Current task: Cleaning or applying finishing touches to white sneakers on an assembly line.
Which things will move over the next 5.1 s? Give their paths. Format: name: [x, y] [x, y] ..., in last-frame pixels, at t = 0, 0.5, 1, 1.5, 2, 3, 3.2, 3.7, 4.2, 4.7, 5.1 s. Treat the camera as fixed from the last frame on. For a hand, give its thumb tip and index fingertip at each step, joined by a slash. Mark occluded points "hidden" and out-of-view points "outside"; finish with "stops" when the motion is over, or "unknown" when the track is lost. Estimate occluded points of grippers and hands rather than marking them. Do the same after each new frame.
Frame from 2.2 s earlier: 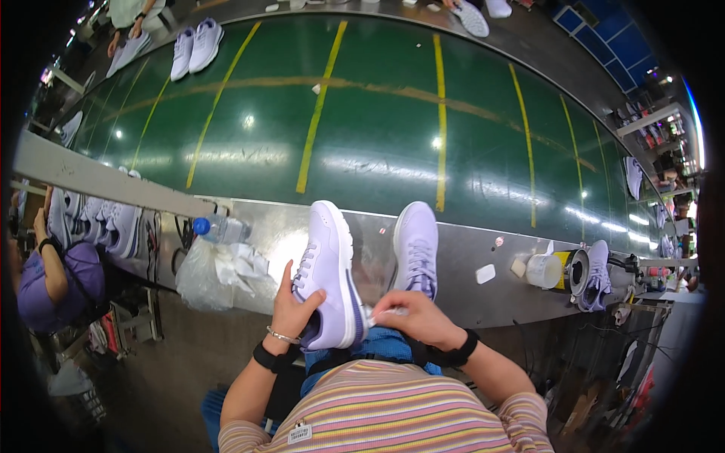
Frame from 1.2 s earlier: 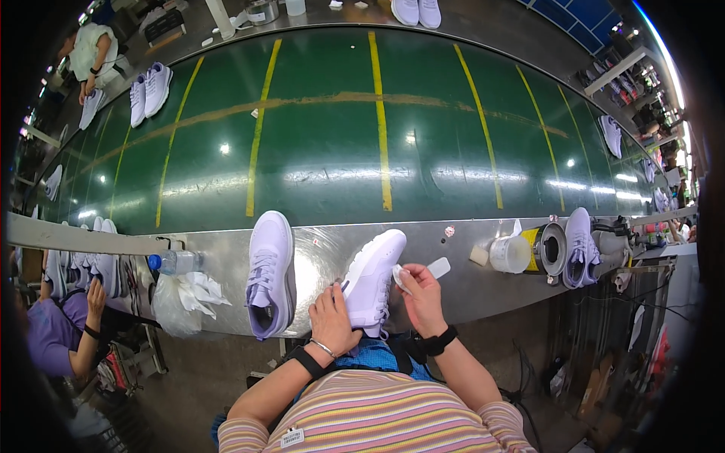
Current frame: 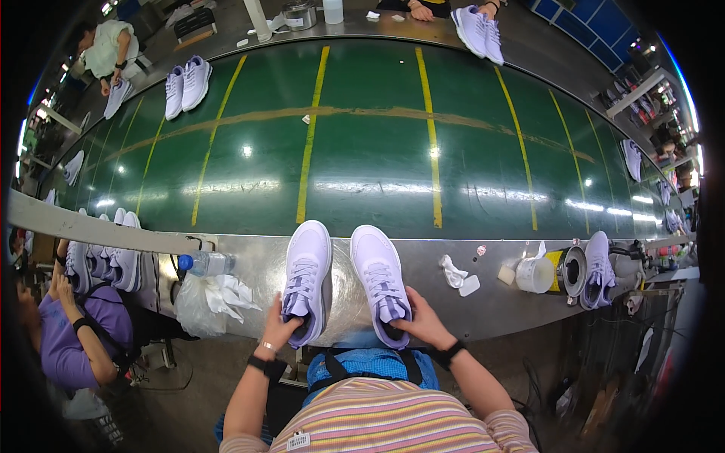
lavender sneaker: [306, 280] [319, 284] [317, 275] [306, 259] [296, 270] stops
lavender sneaker: [379, 283] [378, 285] [384, 279] [384, 282] [381, 286] [372, 263] [369, 263] [366, 263] [372, 262] [374, 259] [388, 265]
small white wiping cloth: [452, 271] [452, 271] [452, 271] [452, 271] [452, 271] [398, 312] [384, 305] [392, 315] [401, 312] [398, 311] [450, 291]
left hand: [296, 316]/[286, 293] [302, 319]/[310, 303] [297, 313]/[305, 302] [293, 299]/[279, 268] [353, 308]/[367, 302] [364, 295]/[340, 281] [363, 298]/[340, 283] [361, 300]/[338, 286] [367, 296]/[342, 281] [371, 294]/[347, 281] [361, 294]/[380, 292]
right hand: [397, 320]/[404, 288] [392, 315]/[388, 298] [401, 300]/[394, 287] [405, 298]/[392, 293] [396, 309]/[389, 294] [397, 313]/[398, 310] [388, 308]/[388, 305] [388, 309]/[391, 307] [393, 308]/[395, 306] [395, 313]/[397, 310] [454, 281]/[454, 279]

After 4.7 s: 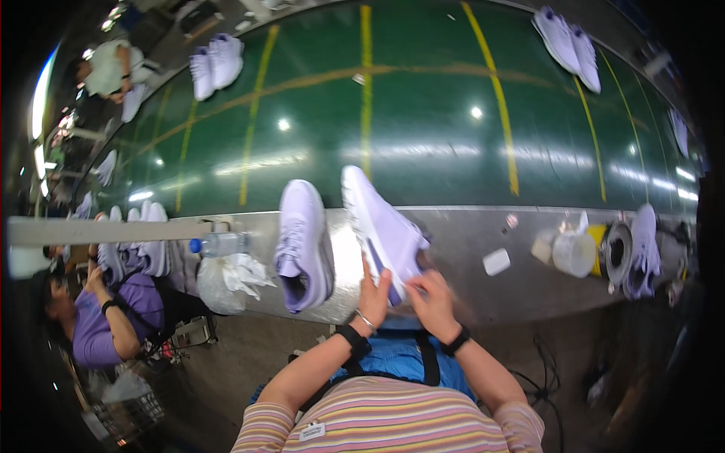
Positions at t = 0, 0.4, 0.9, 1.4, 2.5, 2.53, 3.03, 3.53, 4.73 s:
lavender sneaker: [304, 245] [304, 245] [320, 238] [320, 243] [295, 230] [294, 229] stops
lavender sneaker: [383, 232] [400, 238] [391, 238] stops
small white wiping cloth: [415, 290] [472, 269] [305, 264] [326, 274] [318, 189] [313, 190] [309, 186] [307, 192] [307, 181]
left hand: [386, 270]/[363, 255] [375, 270]/[398, 267] [307, 282]/[328, 292] [302, 283]/[318, 281] [315, 277]/[301, 243] stops
right hand: [412, 291]/[414, 288] [477, 257]/[478, 255] [312, 261]/[308, 255] [323, 268]/[322, 265] [321, 193]/[321, 192] [317, 194]/[317, 192] [306, 190]/[310, 188] [303, 198]/[308, 195] [303, 184]/[305, 183]

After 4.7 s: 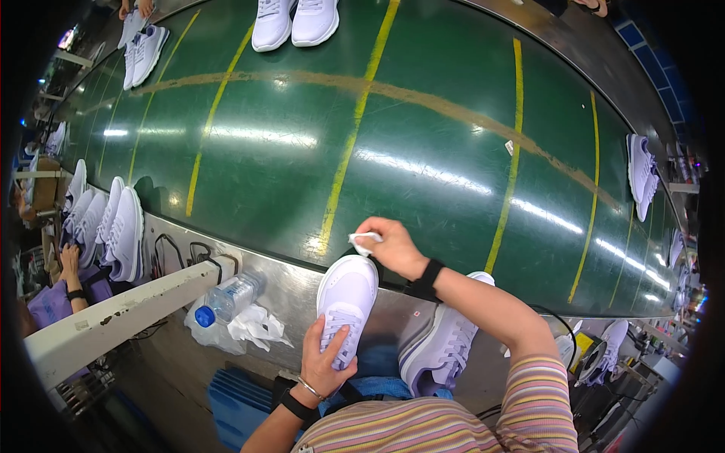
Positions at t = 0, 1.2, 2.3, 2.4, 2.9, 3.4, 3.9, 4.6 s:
lavender sneaker: [346, 307] [343, 307] [355, 347] [360, 354] [352, 341] [356, 307] [359, 307] [355, 336]
small white wiping cloth: [364, 241] [356, 268] [453, 330] [456, 343] [491, 383] [591, 363] [581, 350] [599, 364]
left hand: [351, 361]/[349, 329] [355, 359]/[349, 326] [340, 394]/[347, 382] [341, 398]/[350, 388] [341, 372]/[347, 344] [329, 352]/[329, 319] [325, 357]/[329, 327] [372, 334]/[351, 279]
right hand: [357, 241]/[358, 239] [363, 268]/[358, 267] [458, 330]/[456, 326] [462, 342]/[460, 339] [495, 385]/[497, 376] [591, 364]/[594, 363] [583, 354]/[583, 350] [600, 366]/[602, 363]

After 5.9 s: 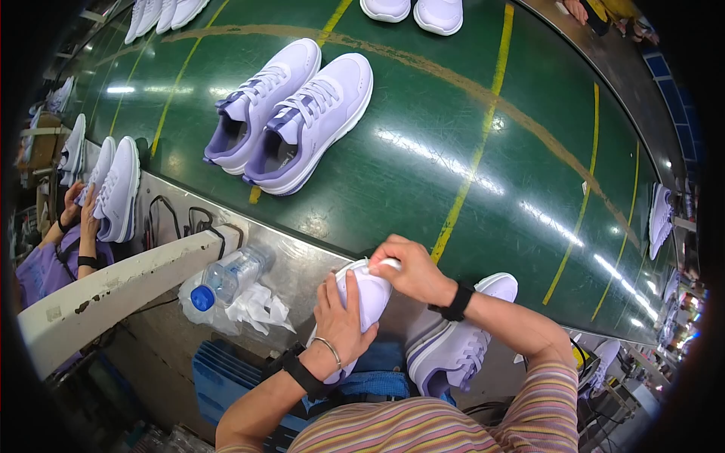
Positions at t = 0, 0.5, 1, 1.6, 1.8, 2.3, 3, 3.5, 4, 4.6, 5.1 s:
lavender sneaker: hidden [346, 314] [341, 311] [340, 311] [344, 314] [342, 311] [336, 311] stops
small white wiping cloth: [385, 265] [389, 280] [377, 271] [376, 267] [364, 254] [376, 274] [370, 271] [379, 242] [368, 266] [380, 281] [375, 262]
right hand: [376, 269]/[377, 266] [386, 287]/[383, 285] [364, 276]/[369, 272] [371, 280]/[371, 271] [358, 256]/[363, 251] [371, 283]/[366, 278] [363, 276]/[361, 271] [373, 244]/[369, 239] [361, 269]/[363, 266] [369, 270]/[373, 268] [369, 257]/[371, 253]

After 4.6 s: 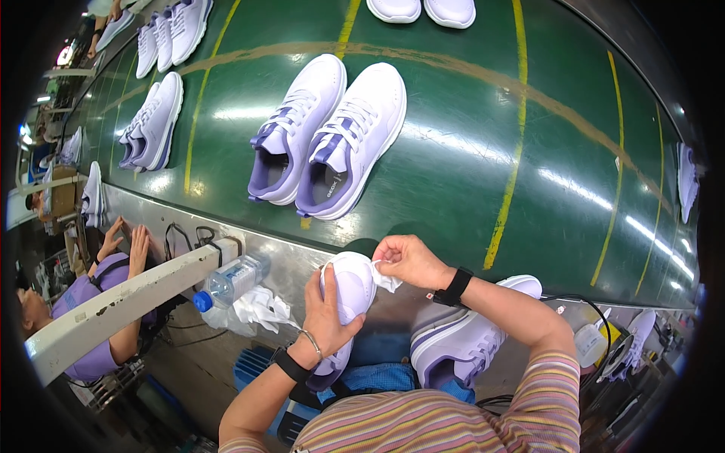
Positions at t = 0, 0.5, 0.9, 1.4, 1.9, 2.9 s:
small white wiping cloth: [385, 276] [376, 257] [364, 258] [372, 269] [360, 271] [341, 263]
left hand: [357, 318]/[324, 266] [357, 316]/[323, 265] [359, 313]/[322, 265] [360, 316]/[322, 266] [364, 314]/[329, 266] [370, 311]/[333, 264]
right hand: [373, 266]/[377, 263] [370, 253]/[371, 249] [355, 263]/[359, 255] [362, 273]/[364, 266] [371, 273]/[364, 270] [349, 259]/[346, 255]

